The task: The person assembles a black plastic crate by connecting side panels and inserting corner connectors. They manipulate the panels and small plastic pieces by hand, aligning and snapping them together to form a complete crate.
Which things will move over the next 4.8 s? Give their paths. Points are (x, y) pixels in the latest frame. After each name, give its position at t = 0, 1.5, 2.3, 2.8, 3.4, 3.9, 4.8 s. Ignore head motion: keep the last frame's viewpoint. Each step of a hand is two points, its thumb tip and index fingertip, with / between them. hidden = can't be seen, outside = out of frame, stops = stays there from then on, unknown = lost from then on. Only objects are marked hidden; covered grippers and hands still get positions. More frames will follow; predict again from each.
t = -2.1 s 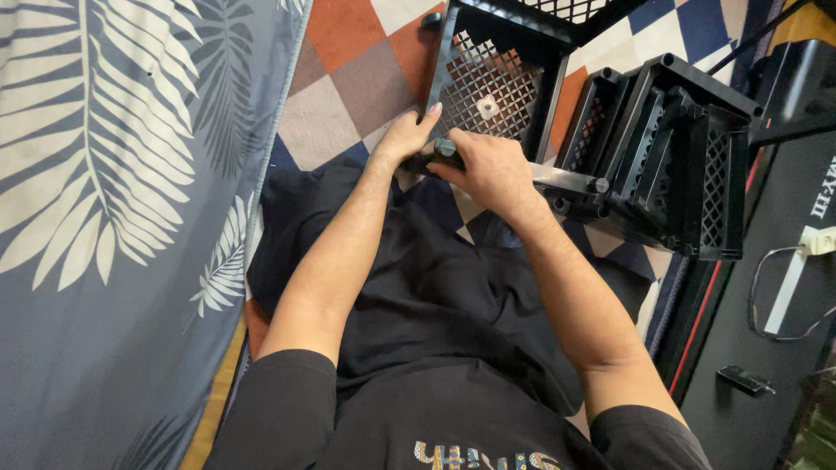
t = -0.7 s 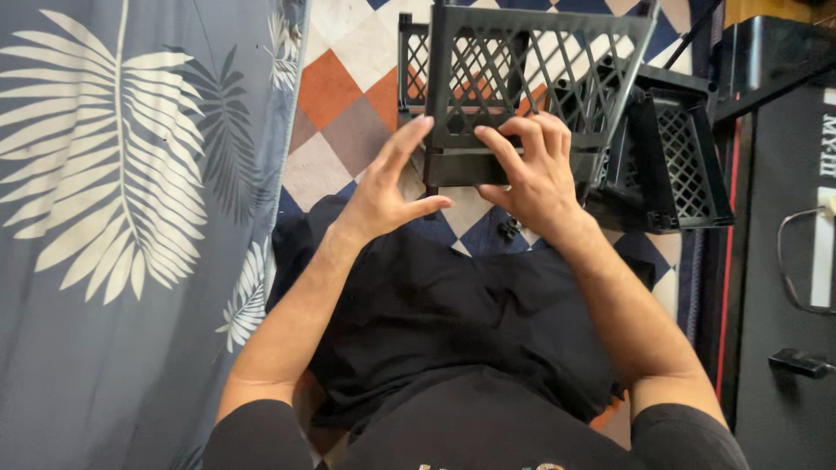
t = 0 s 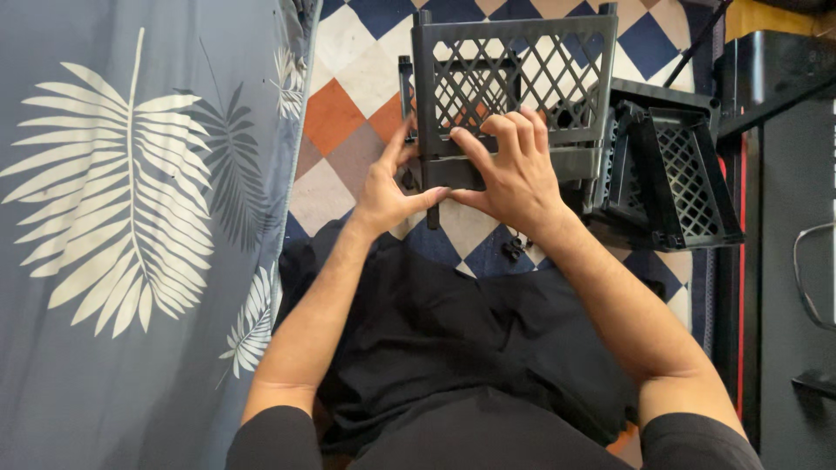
black plastic crate with two lattice side panels: (503, 111) (479, 86) (472, 82) (471, 81) (474, 80) (480, 120) (490, 128)
left hand: (442, 194)/(410, 117) (406, 97)/(428, 100) (405, 53)/(427, 61) (406, 57)/(425, 64) (410, 63)/(425, 74) (410, 45)/(407, 53) (562, 186)/(561, 120)
right hand: (449, 194)/(454, 130) (463, 146)/(434, 94) (449, 132)/(426, 87) (451, 128)/(424, 87) (445, 123)/(424, 84) (565, 133)/(578, 107) (583, 117)/(558, 116)

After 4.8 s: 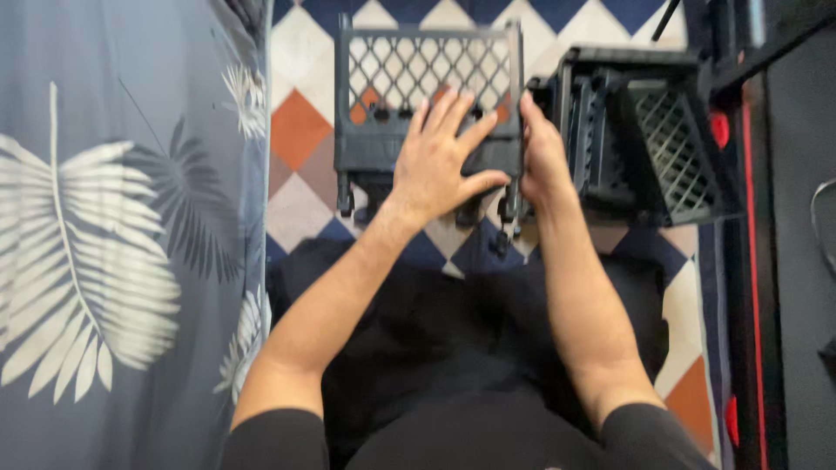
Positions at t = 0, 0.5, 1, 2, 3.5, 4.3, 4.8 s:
black plastic crate with two lattice side panels: (428, 128) (429, 135) (428, 129) (427, 136) (406, 127) (410, 144) (410, 154)
left hand: (506, 182)/(494, 112) (510, 185)/(494, 122) (508, 180)/(491, 116) (509, 188)/(493, 126) (328, 178)/(309, 169) (326, 130)/(329, 106) (399, 87)/(384, 74)
right hand: (529, 99)/(504, 102) (521, 97)/(494, 106) (523, 94)/(495, 104) (522, 111)/(497, 113) (401, 227)/(414, 218) (476, 212)/(497, 186) (447, 252)/(461, 224)

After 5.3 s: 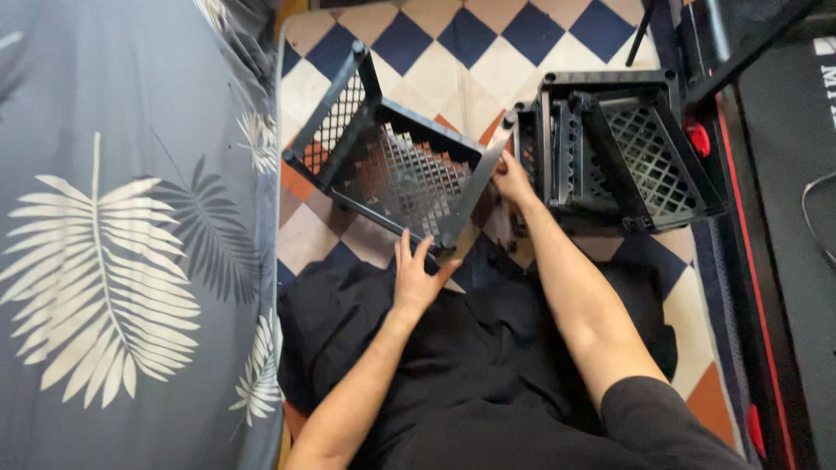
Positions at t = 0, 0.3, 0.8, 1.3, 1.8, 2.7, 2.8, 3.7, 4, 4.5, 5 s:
black plastic crate with two lattice side panels: (402, 170) (410, 160) (413, 153) (416, 164) (423, 181) (416, 182) stops
left hand: (455, 265)/(429, 238) (413, 244)/(408, 239) (347, 209)/(351, 191) (332, 183)/(343, 206) (344, 194)/(354, 208) (314, 197)/(339, 177) (319, 194)/(350, 179) (365, 248)/(359, 194) (373, 249)/(356, 192) (372, 251)/(355, 197) (373, 249)/(356, 199)
right hand: (489, 171)/(488, 146) (497, 180)/(501, 154) (501, 176)/(510, 145) (500, 195)/(513, 178) (476, 204)/(504, 164) (379, 240)/(371, 185) (384, 241)/(374, 186) (382, 240)/(369, 189) (381, 240)/(373, 188) stops

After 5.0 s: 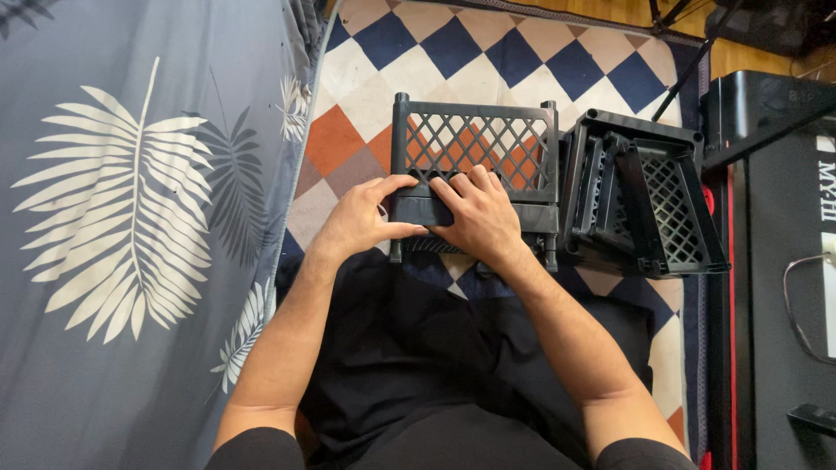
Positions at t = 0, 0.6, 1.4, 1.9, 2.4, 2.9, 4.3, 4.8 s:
left hand: (423, 233)/(413, 183) (428, 230)/(417, 162) (537, 239)/(530, 183) (542, 234)/(536, 185) (545, 231)/(538, 184) (544, 231)/(534, 184) (547, 231)/(534, 182) (556, 237)/(538, 187)
right hand: (428, 224)/(435, 180) (455, 233)/(469, 179) (572, 178)/(545, 172) (551, 152)/(525, 166) (554, 154)/(531, 170) (554, 155)/(529, 171) (558, 152)/(530, 167) (562, 143)/(533, 162)

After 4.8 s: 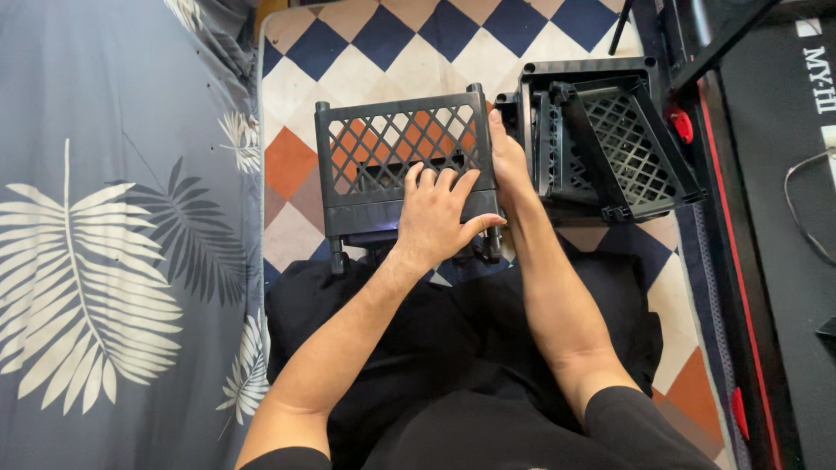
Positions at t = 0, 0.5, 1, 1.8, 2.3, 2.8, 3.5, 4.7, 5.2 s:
black plastic crate with two lattice side panels: (406, 176) (408, 177) (410, 178) (407, 189) (360, 157) (394, 170) (393, 165) (403, 158) (403, 158)
left hand: (499, 220)/(472, 171) (498, 219)/(471, 171) (497, 228)/(471, 177) (308, 192)/(319, 190) (411, 197)/(407, 191) (463, 228)/(464, 223) (322, 215)/(313, 205) (400, 242)/(397, 249) (521, 171)/(524, 180)
right hand: (499, 112)/(475, 140) (501, 119)/(474, 142) (500, 121)/(477, 146) (487, 169)/(490, 148) (455, 197)/(465, 154) (461, 231)/(473, 210) (456, 212)/(469, 190) (699, 127)/(680, 143) (676, 139)/(655, 159)

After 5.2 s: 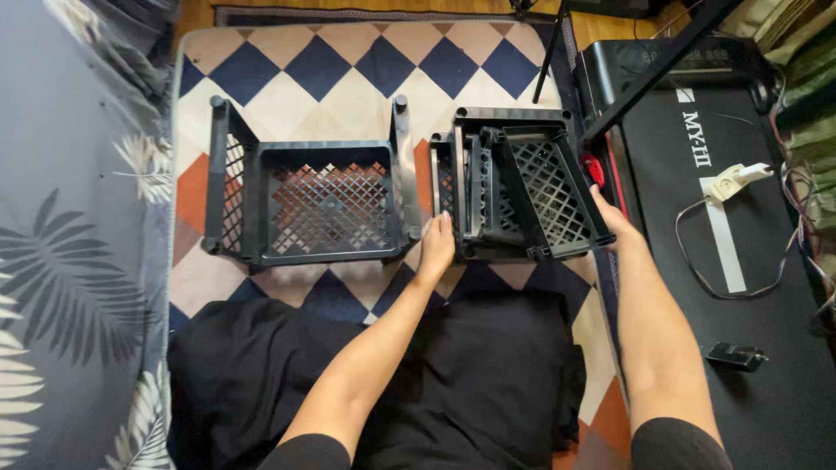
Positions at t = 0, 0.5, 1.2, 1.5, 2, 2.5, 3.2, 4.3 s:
stack of black plastic trays and panels: (524, 183) (529, 186) (546, 189) (554, 184) (572, 164) (522, 176) (503, 184) (493, 202)
black plastic lattice tray: (445, 185) (445, 185) (459, 193) (461, 201) (489, 262) (414, 384) (306, 368) (326, 207)
left hand: (446, 214)/(450, 221) (453, 198)/(465, 197) (449, 214)/(453, 206) (439, 232)/(430, 223) (433, 291)/(422, 269) (339, 420)/(333, 369) (221, 444)/(204, 396) (322, 319)/(300, 299)
right hand: (593, 185)/(575, 201) (578, 189)/(561, 202) (588, 199)/(572, 210) (599, 191)/(582, 202) (609, 164)/(593, 174) (563, 198)/(552, 208) (544, 196)/(536, 205) (428, 323)/(423, 287)

